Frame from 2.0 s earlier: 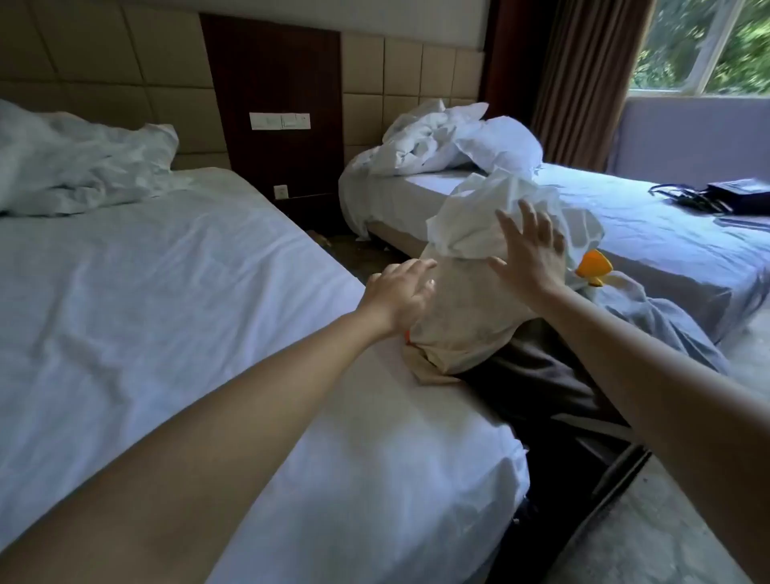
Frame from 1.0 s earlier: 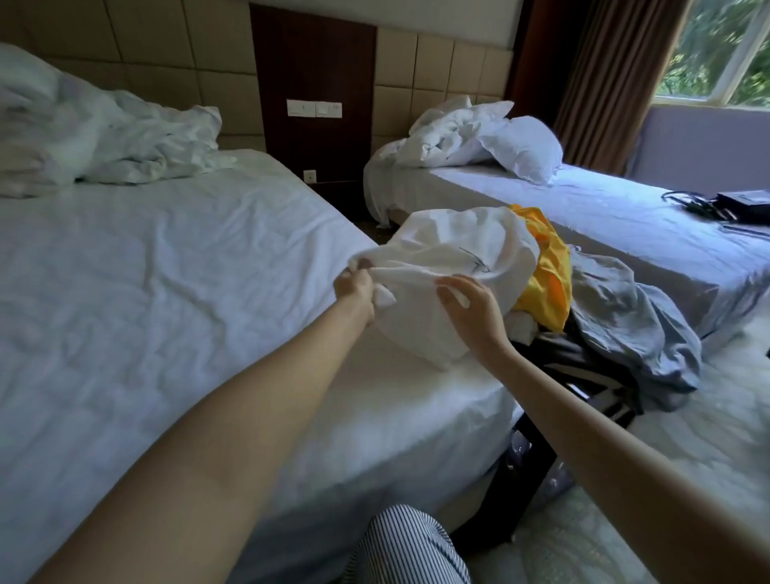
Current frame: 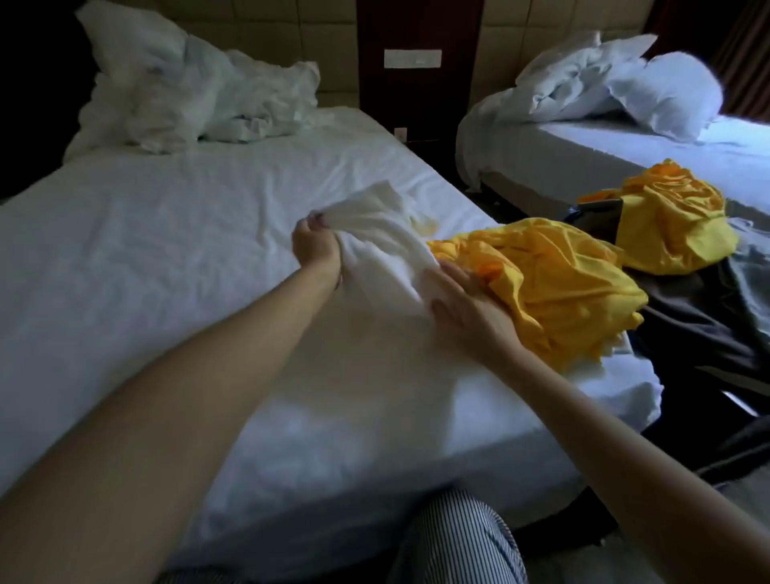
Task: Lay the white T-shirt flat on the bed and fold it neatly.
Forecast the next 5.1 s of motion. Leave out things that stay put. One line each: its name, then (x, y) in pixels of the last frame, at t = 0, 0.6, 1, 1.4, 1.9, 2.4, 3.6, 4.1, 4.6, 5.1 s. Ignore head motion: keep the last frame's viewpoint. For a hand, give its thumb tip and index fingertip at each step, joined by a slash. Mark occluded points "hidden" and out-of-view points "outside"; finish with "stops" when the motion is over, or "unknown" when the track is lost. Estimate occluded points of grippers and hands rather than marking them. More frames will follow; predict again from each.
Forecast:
white T-shirt: (379, 247) (320, 342) (346, 324) (437, 269) (310, 284) (244, 342) (245, 337) (278, 308) (278, 357) (286, 326)
crumpled yellow garment: (553, 289) (510, 300) (507, 291) (545, 290) (528, 294) stops
left hand: (311, 220)/(320, 221) (346, 354)/(280, 285) (346, 303)/(330, 257) (424, 272)/(427, 226) (269, 231)/(250, 214) (163, 278)/(184, 294) (113, 324)/(98, 303) (154, 265)/(170, 310) (206, 337)/(215, 333) (188, 245)/(191, 278)
right hand: (434, 300)/(431, 269) (374, 365)/(379, 291) (472, 282)/(466, 281) (481, 283)/(466, 257) (402, 290)/(398, 243) (241, 316)/(249, 284) (292, 262)/(305, 281) (329, 216)/(336, 220) (319, 338)/(315, 326) (355, 252)/(357, 243)

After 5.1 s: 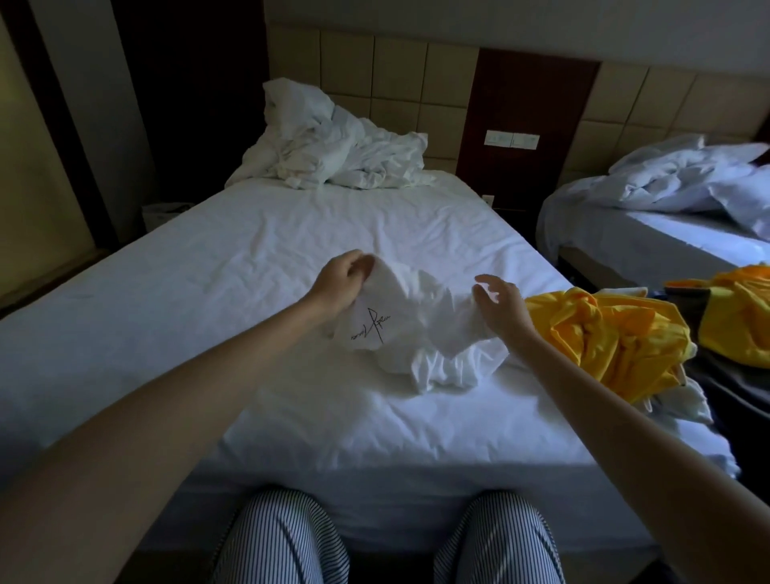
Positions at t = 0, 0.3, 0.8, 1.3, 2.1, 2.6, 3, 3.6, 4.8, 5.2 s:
white T-shirt: (421, 325) (421, 336) (453, 349) (446, 327) (519, 331) (469, 285) (409, 208) (404, 285) (373, 323) (378, 354)
left hand: (370, 256)/(366, 279) (418, 272)/(412, 277) (382, 389)/(406, 328) (358, 229)/(355, 235) (414, 236)/(430, 246) (340, 189)/(327, 192) (227, 44)/(253, 47) (291, 171)/(289, 161) (263, 289)/(248, 263) (277, 323)/(277, 315)
right hand: (475, 284)/(474, 279) (407, 287)/(411, 278) (482, 307)/(489, 317) (490, 315)/(500, 296) (559, 328)/(580, 315) (539, 233)/(535, 232) (499, 125)/(513, 114) (479, 254)/(488, 220) (474, 288)/(483, 270) (463, 321)/(466, 311)

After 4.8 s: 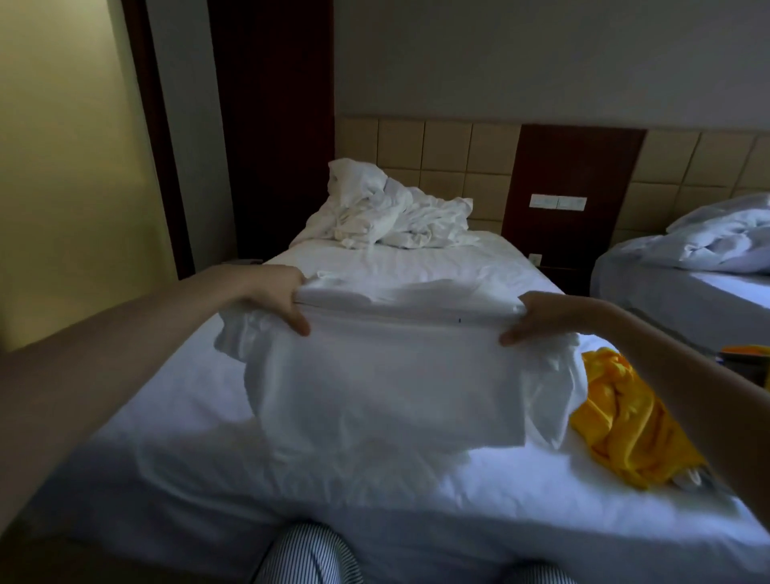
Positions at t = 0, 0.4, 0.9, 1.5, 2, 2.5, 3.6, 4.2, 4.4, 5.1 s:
white T-shirt: (403, 367) (408, 397) (413, 243) (411, 312) (411, 318) (414, 332) (416, 387) (415, 377) (411, 382) (398, 385)
left hand: (314, 332)/(304, 310) (322, 363)/(323, 356) (357, 197)/(348, 194) (362, 349)/(358, 343) (352, 366)/(360, 351) (352, 377)/(348, 369) (341, 466)/(341, 431) (281, 401)/(275, 388) (292, 369)/(277, 355) (256, 351)/(246, 357)
right hand: (494, 339)/(505, 324) (489, 371)/(492, 362) (492, 207)/(489, 210) (445, 360)/(453, 340) (456, 362)/(454, 358) (483, 388)/(483, 388) (492, 489)/(481, 457) (308, 454)/(319, 405) (287, 440)/(301, 391) (273, 438)/(268, 424)

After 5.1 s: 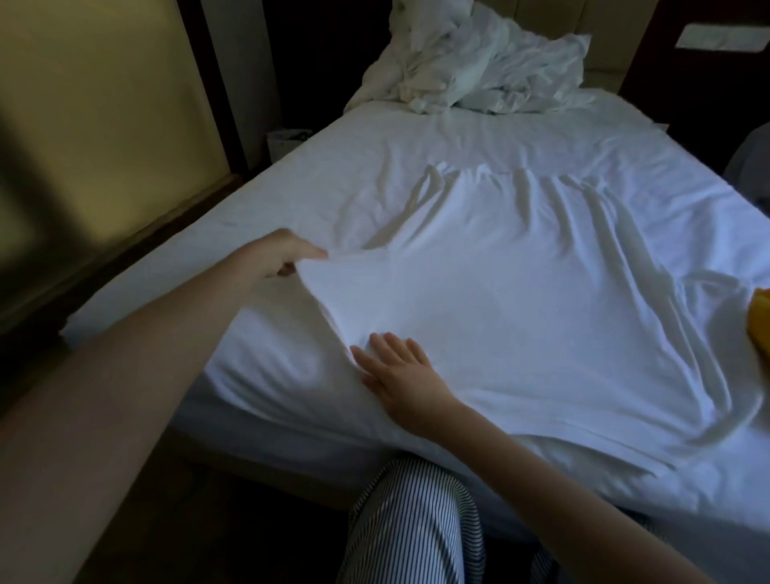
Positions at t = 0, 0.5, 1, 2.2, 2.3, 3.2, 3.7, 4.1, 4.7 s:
white T-shirt: (523, 313) (516, 314) (524, 314) (543, 306) (541, 306) (530, 299) (530, 310) (524, 314) (530, 311)
left hand: (329, 254)/(318, 259) (317, 263)/(309, 267) (329, 241)/(331, 245) (467, 360)/(471, 325) (488, 349)/(486, 323) (737, 305)/(729, 313) (570, 300)/(546, 273) (580, 299)/(578, 268) (604, 317)/(590, 311)
right hand: (364, 370)/(353, 348) (365, 395)/(358, 378) (370, 433)/(386, 387) (517, 400)/(507, 374) (602, 375)/(591, 349) (725, 402)/(768, 387) (665, 398)/(646, 384) (656, 402)/(651, 386) (677, 395)/(660, 399)

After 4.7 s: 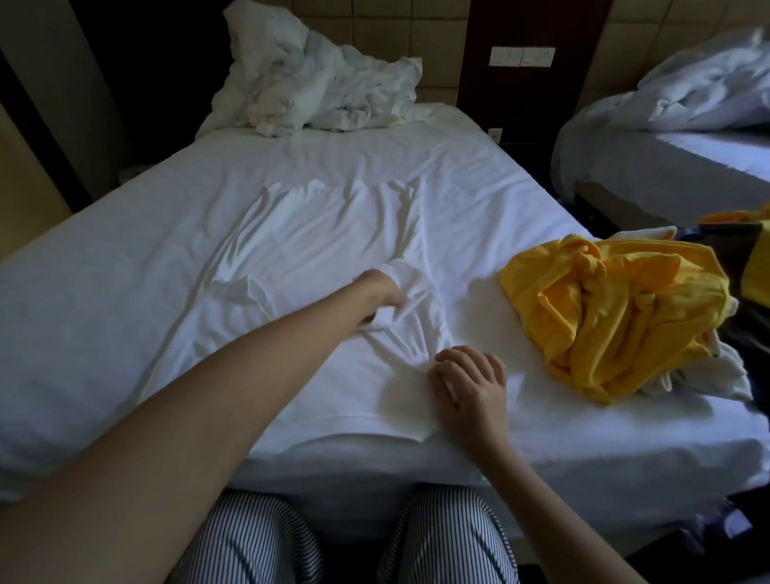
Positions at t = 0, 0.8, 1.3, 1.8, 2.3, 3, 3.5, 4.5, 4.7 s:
white T-shirt: (325, 313) (326, 313) (318, 317) (319, 313) (309, 315) (298, 324) (292, 328) outside (298, 438)
left hand: (397, 304)/(392, 301) (388, 317)/(366, 311) (310, 336)/(322, 323) (375, 275)/(369, 276) (382, 332)/(380, 302) (312, 398)/(323, 351) (219, 442)/(224, 372) outside (80, 398)/(100, 405)
right hand: (435, 361)/(435, 368) (431, 361)/(420, 355) (430, 383)/(433, 388) (427, 368)/(421, 367) (425, 370)/(419, 371) (417, 462)/(424, 360) (414, 426)/(417, 366) (484, 485)/(479, 519) (450, 322)/(451, 335)

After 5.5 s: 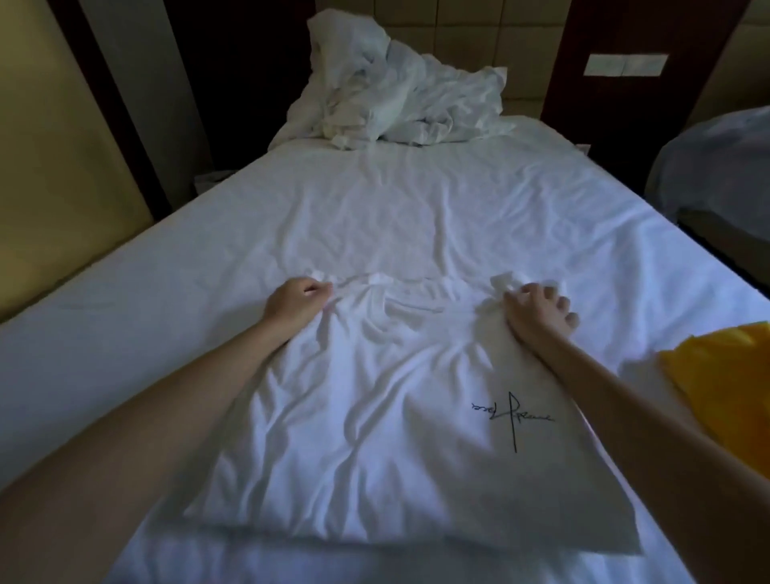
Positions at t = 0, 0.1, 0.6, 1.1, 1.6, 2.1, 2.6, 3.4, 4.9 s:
white T-shirt: (415, 409) (419, 411) (420, 408) (415, 392) (406, 397) (403, 403) (406, 427) (396, 492) (564, 467)
left hand: (329, 286)/(321, 304) (308, 276)/(294, 283) (284, 279)/(279, 281) (253, 354)/(247, 363) (219, 408)/(224, 415) (224, 428)/(226, 428) (206, 437)/(209, 449) (164, 477)/(148, 487) outside/(686, 514)
right hand: (510, 291)/(521, 293) (537, 286)/(561, 288) (559, 283)/(576, 290) (616, 369)/(613, 365) (646, 427)/(637, 404) (612, 477)/(596, 464) (656, 565)/(632, 516) (691, 571)/outside outside

